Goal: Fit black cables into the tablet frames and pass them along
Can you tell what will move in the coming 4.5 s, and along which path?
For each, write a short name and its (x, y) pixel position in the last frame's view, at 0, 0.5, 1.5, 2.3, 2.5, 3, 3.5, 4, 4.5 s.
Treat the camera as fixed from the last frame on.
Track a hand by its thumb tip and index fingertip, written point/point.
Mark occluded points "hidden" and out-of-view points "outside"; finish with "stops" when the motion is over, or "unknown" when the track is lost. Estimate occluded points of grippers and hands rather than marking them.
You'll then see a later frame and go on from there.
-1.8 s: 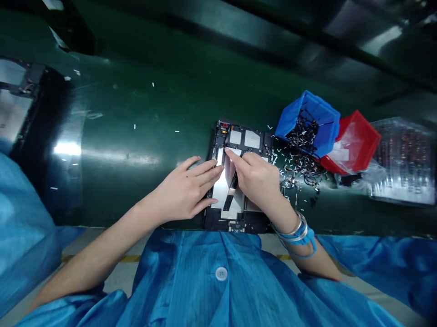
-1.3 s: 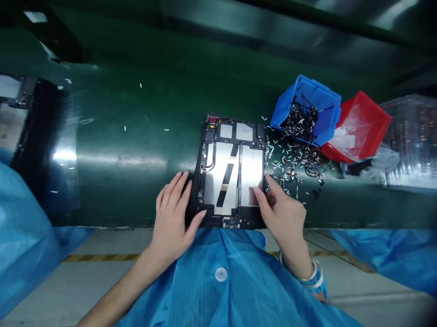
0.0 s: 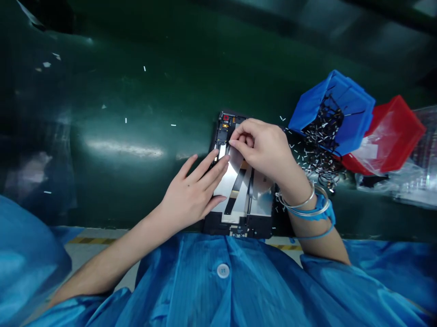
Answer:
black tablet frame with silver panels: (242, 174) (242, 174) (239, 159) outside outside outside hidden hidden hidden
thin black cable: (227, 150) (227, 150) (221, 123) hidden hidden hidden hidden hidden hidden
left hand: (228, 194)/(229, 165) (230, 195)/(229, 164) (196, 184)/(195, 149) unknown
right hand: (233, 141)/(233, 144) (237, 145)/(231, 143) (295, 208)/(286, 183) (326, 215)/(319, 212) (324, 218)/(318, 208) (338, 222)/(332, 217) (333, 213)/(330, 204) (338, 206)/(332, 205) (322, 197)/(317, 199)

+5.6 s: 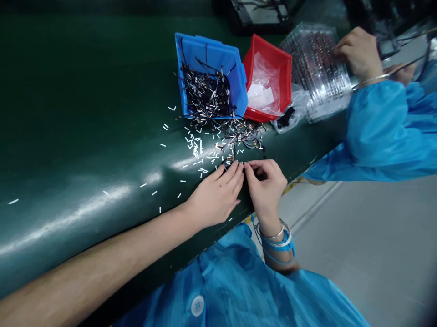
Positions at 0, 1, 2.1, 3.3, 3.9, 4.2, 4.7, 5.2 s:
left hand: (241, 200)/(244, 173) (240, 199)/(243, 173) (240, 199)/(243, 174) (237, 188)/(242, 167) (238, 189)/(240, 164) (238, 190)/(241, 164) (241, 196)/(243, 179) (240, 195)/(243, 179)
right hand: (247, 163)/(245, 167) (248, 165)/(245, 166) (252, 172)/(244, 162) (271, 172)/(266, 173) (266, 173)/(263, 175) (258, 169)/(254, 173) (245, 164)/(242, 167) (248, 168)/(241, 166)

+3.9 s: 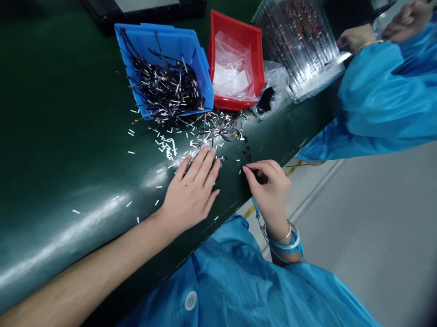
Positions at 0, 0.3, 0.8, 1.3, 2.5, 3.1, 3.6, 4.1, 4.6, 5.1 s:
left hand: (218, 187)/(219, 160) (220, 188)/(220, 160) (221, 194)/(224, 176) (221, 193)/(224, 175) (221, 195)/(225, 176) (221, 194)/(224, 178) (221, 184)/(223, 176) (227, 194)/(220, 208) (205, 184)/(212, 165) (209, 187)/(212, 165)
right hand: (248, 165)/(245, 167) (238, 163)/(235, 167) (223, 159)/(221, 163) (227, 163)/(218, 163) (252, 138)/(247, 137) (250, 141)/(249, 143) (235, 163)/(234, 166) (223, 199)/(219, 201) (224, 168)/(220, 173) (216, 168)/(213, 172)

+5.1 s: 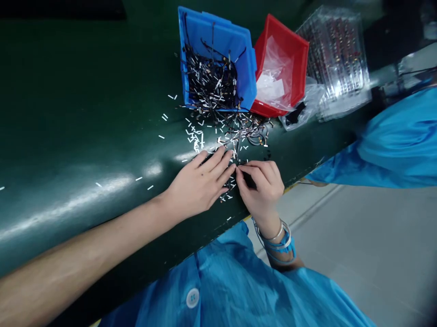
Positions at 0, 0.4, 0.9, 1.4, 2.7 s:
left hand: (229, 186)/(235, 164) (229, 186)/(234, 165) (230, 196)/(237, 180) (228, 218)/(237, 200) (237, 226)/(235, 200)
right hand: (240, 168)/(237, 171) (244, 170)/(240, 171) (243, 166)/(238, 169) (265, 175)/(263, 180) (238, 185)/(233, 189)

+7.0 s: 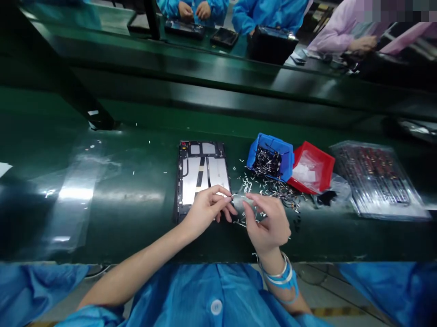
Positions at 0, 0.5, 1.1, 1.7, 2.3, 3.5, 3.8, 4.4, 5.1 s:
black tablet frame with silver panels: (203, 179) (203, 179) (203, 179) (203, 179) (207, 181) (208, 193) stops
thin black cable: (236, 196) (237, 197) (230, 200) (230, 202) hidden (192, 191) (193, 189) stops
left hand: (238, 198)/(232, 199) (234, 204)/(238, 199) (229, 201)/(235, 186) (233, 202)/(234, 181) (192, 146)/(197, 137) (177, 212)/(187, 201) (176, 211)/(186, 201) (189, 216)/(191, 197) (191, 217)/(193, 200)
right hand: (243, 201)/(242, 195) (247, 196)/(239, 198) (231, 203)/(227, 203) (289, 183)/(290, 171) (241, 193)/(244, 180) (191, 187)/(193, 188) (194, 186)/(196, 187) stops

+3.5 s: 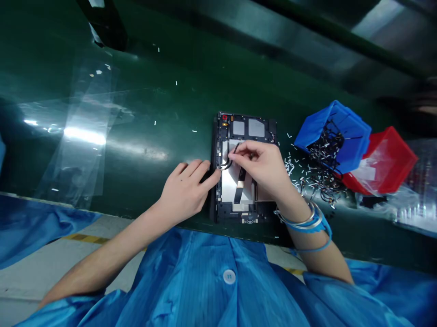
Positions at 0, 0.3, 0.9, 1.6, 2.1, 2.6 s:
left hand: (207, 182)/(218, 172) (205, 181)/(218, 171) (220, 190)/(225, 168) (224, 191)/(226, 172) (223, 190)/(228, 175) (222, 195)/(228, 171)
right hand: (229, 156)/(230, 158) (232, 155)/(234, 158) (232, 154)/(233, 157) (233, 154)/(233, 154) (240, 160)/(231, 154) (235, 152)/(230, 157)

